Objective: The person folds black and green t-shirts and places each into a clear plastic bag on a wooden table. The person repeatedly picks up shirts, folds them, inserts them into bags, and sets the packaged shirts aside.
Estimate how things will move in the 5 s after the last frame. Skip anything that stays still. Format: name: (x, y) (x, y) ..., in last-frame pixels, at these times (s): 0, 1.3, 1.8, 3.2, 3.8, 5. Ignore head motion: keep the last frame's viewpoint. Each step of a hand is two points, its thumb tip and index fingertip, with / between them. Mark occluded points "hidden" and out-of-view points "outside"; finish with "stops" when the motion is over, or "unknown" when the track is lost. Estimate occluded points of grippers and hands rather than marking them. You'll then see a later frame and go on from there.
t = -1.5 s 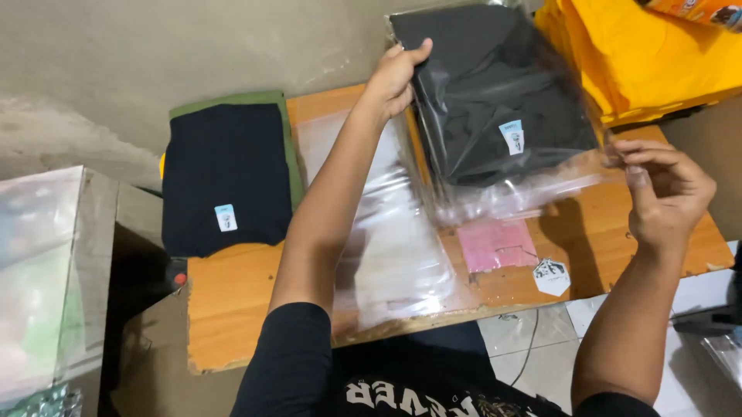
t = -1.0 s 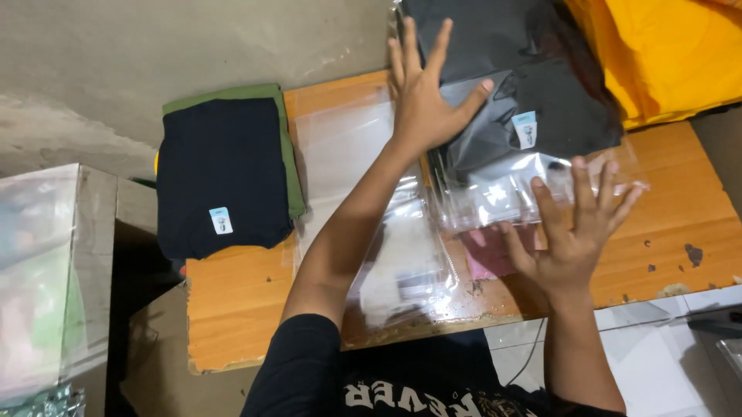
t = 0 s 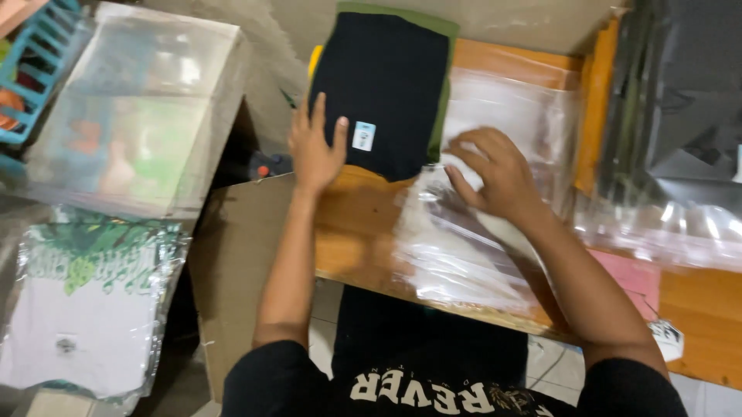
black t-shirt: (380, 95) (443, 151) (471, 225) (484, 216) (496, 225) (583, 285)
left hand: (343, 121)/(323, 94) (381, 196)/(377, 185) (430, 251)/(415, 249) (486, 217)/(475, 178) (490, 213)/(473, 183) (483, 246)/(481, 230)
right hand: (445, 166)/(445, 152) (492, 89)/(495, 85) (481, 157)/(484, 132) (500, 234)/(504, 194) (504, 248)/(516, 198) (596, 330)/(618, 237)

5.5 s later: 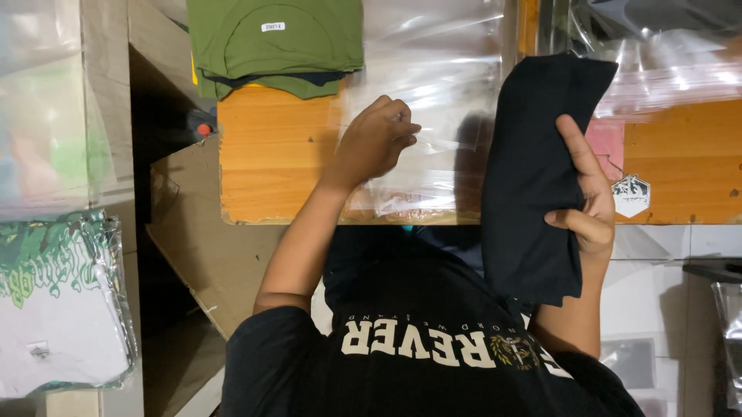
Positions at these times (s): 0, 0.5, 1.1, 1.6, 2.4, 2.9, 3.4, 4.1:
black t-shirt: (537, 180) (539, 192) (527, 217) (491, 221) (451, 155) (453, 143) (457, 139) (463, 120)
clear plastic bag: (429, 75) (430, 88) (439, 68) (435, 69) (425, 102) (429, 125) (447, 151) (452, 146)
left hand: (414, 139)/(419, 133) (422, 180)/(425, 176) (426, 143)/(409, 97) (434, 134)/(447, 106) (382, 127)/(308, 116) (456, 194)/(390, 136) (471, 223)/(409, 144) (459, 175)/(374, 81)
right hand: (547, 216)/(564, 118) (547, 225)/(561, 132) (543, 260)/(545, 158) (507, 244)/(490, 158) (478, 181)/(477, 92) (477, 157)/(477, 77) (472, 152)/(476, 73) (473, 137)/(488, 49)

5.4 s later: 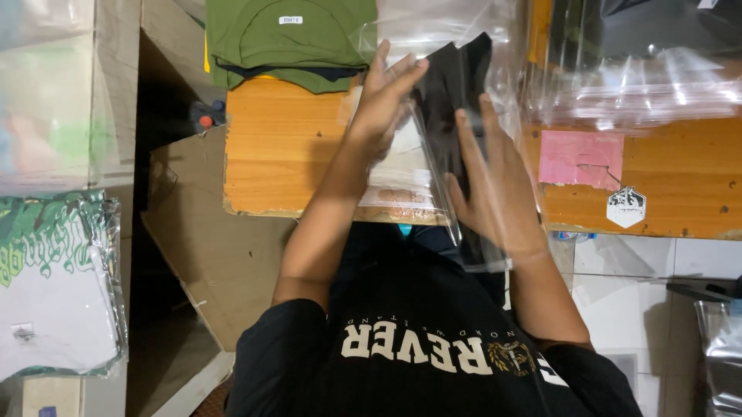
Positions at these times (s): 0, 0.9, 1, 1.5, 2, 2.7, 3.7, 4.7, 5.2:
black t-shirt: (458, 145) (470, 153) (468, 153) (476, 149) (469, 148) (471, 145) (455, 140) (455, 153) (453, 167)
left hand: (423, 65)/(384, 42) (382, 59)/(412, 50) (376, 61)/(409, 48) (380, 63)/(409, 47) (369, 55)/(405, 43) (398, 70)/(408, 51) (389, 52)/(405, 37) (383, 228)/(411, 218) (387, 228)/(405, 216)
right hand: (449, 170)/(461, 111) (411, 122)/(422, 73) (398, 126)/(410, 73) (402, 126)/(416, 74) (394, 127)/(383, 89) (400, 133)/(425, 67) (395, 225)/(456, 138) (534, 236)/(528, 201) (518, 234)/(514, 236)

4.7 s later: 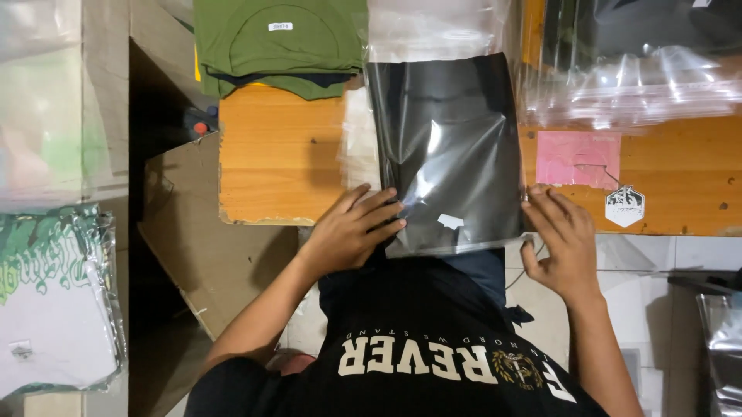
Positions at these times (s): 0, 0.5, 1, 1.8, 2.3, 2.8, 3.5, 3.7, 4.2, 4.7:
black t-shirt: (446, 156) (444, 173) (579, 171) (523, 17) (488, 11) (525, 103) (406, 119) (398, 148) outside outside
clear plastic bag: (443, 127) (443, 134) (560, 184) (499, 80) (474, 70) (520, 86) (405, 117) (405, 153) outside outside
left hand: (376, 234)/(404, 223) (378, 236)/(396, 223) (371, 115)/(382, 77) outside outside outside (250, 159)/(285, 165) (330, 167)/(402, 178) outside outside
right hand: (528, 237)/(521, 203) (511, 237)/(508, 239) (731, 137)/(701, 139) (666, 47)/outside outside outside outside outside outside outside

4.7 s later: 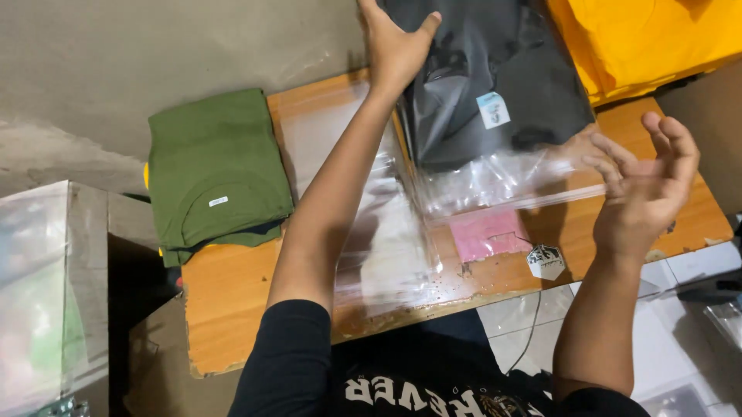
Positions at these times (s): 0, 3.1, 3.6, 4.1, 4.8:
black t-shirt: (493, 75) (470, 129) stops
clear plastic bag: (499, 104) (355, 204) stops
green t-shirt: (218, 171) hidden (252, 215) (347, 230) (353, 223)
right hand: (643, 160)/(655, 124) (361, 252)/(362, 228) (315, 251)/(313, 202) (391, 261)/(392, 245) (407, 215)/(403, 214)

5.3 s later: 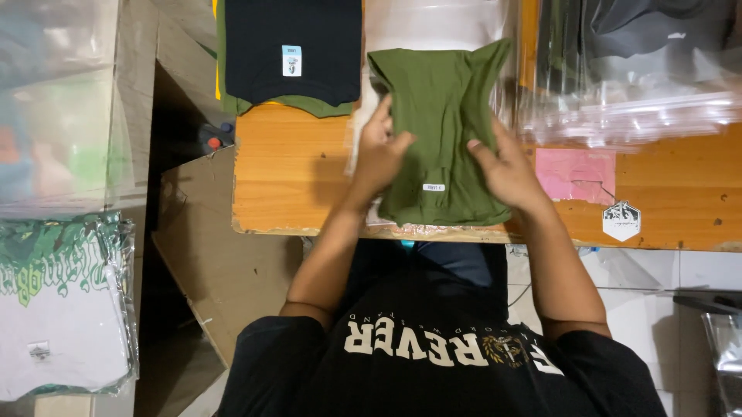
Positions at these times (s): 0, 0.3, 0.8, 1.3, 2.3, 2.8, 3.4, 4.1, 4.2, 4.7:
green t-shirt: (441, 137) (439, 134) (461, 141) (441, 192) (520, 220) (533, 225) (526, 226) (505, 225) (507, 228) (510, 228)
clear plastic bag: (438, 29) (438, 29) (438, 29) (438, 29) (438, 79) (435, 54) (378, 16) (406, 42) (409, 44) (425, 53)
left hand: (405, 140)/(388, 98) (438, 138)/(422, 97) (440, 132)/(420, 95) (430, 117)/(422, 101) (410, 153)/(414, 145) (352, 58)/(358, 46) outside (505, 57)/(480, 39) (489, 55)/(476, 52) (411, 144)/(417, 135)
right hand: (475, 141)/(476, 108) (447, 151)/(444, 101) (466, 170)/(476, 116) (457, 239)/(472, 167) (531, 220)/(556, 149) (549, 227)/(579, 154) (537, 224)/(557, 157) (513, 220)/(527, 159) (515, 221)/(529, 160) (525, 224)/(541, 161)

